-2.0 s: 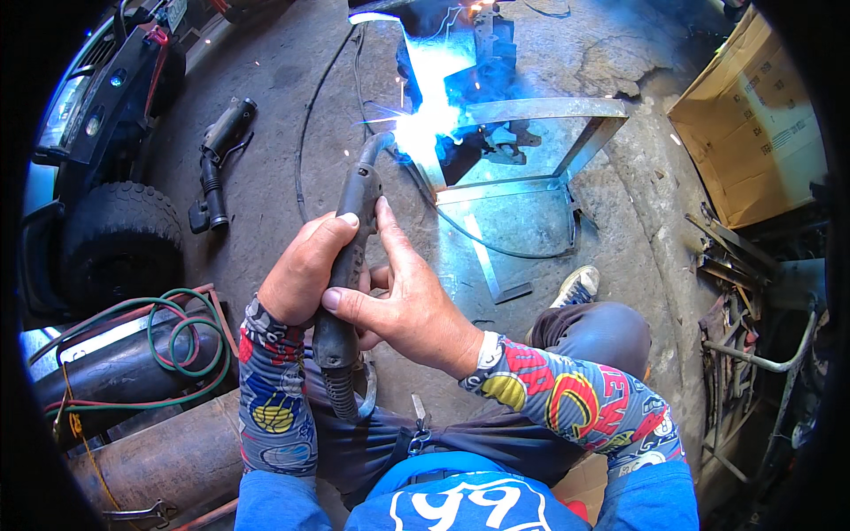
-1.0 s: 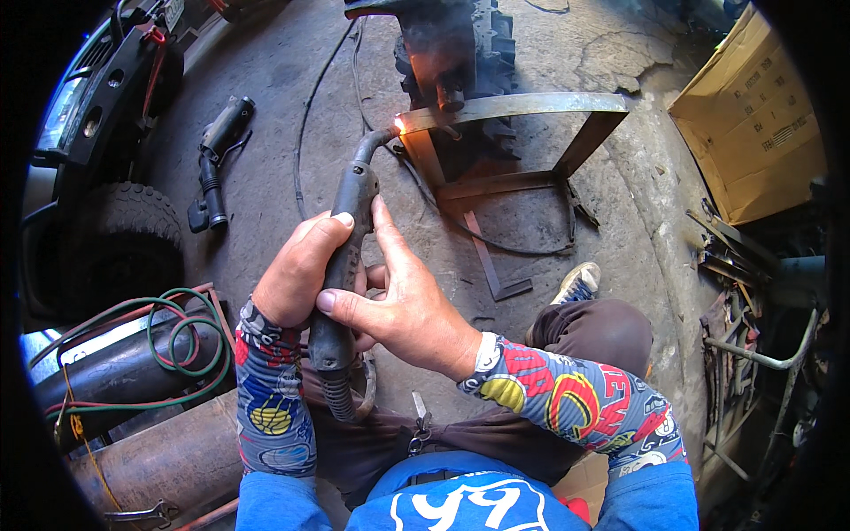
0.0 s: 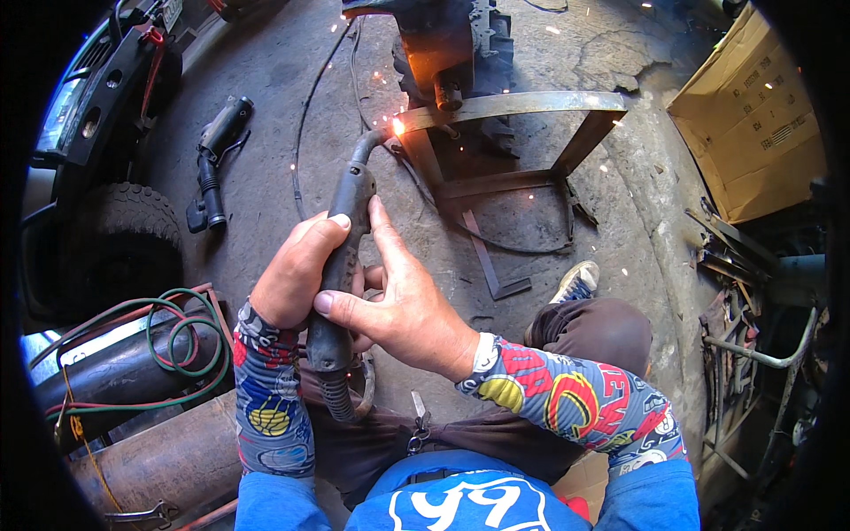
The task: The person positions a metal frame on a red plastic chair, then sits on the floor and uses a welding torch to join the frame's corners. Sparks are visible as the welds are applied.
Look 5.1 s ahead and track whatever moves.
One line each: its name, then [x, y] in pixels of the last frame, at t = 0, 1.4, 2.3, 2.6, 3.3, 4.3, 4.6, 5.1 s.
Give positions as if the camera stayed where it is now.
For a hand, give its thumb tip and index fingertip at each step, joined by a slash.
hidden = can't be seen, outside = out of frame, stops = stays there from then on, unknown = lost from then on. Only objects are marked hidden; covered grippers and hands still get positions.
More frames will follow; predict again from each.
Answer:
black MIG welding torch: [341, 247] [337, 250] [368, 218] [495, 120] [585, 104] [600, 105] stops
left hand: [343, 217]/[363, 236] [333, 221]/[356, 235] [340, 187]/[401, 201] [493, 82]/[492, 167] [597, 84]/[577, 104] [621, 88]/[596, 111] [618, 83]/[593, 103] [615, 81]/[598, 104]
right hand: [329, 302]/[385, 205] [325, 307]/[380, 196] [354, 311]/[435, 186] [450, 203]/[530, 123] [585, 116]/[579, 112] [597, 115]/[582, 109] [598, 108]/[583, 100] [594, 109]/[577, 105]

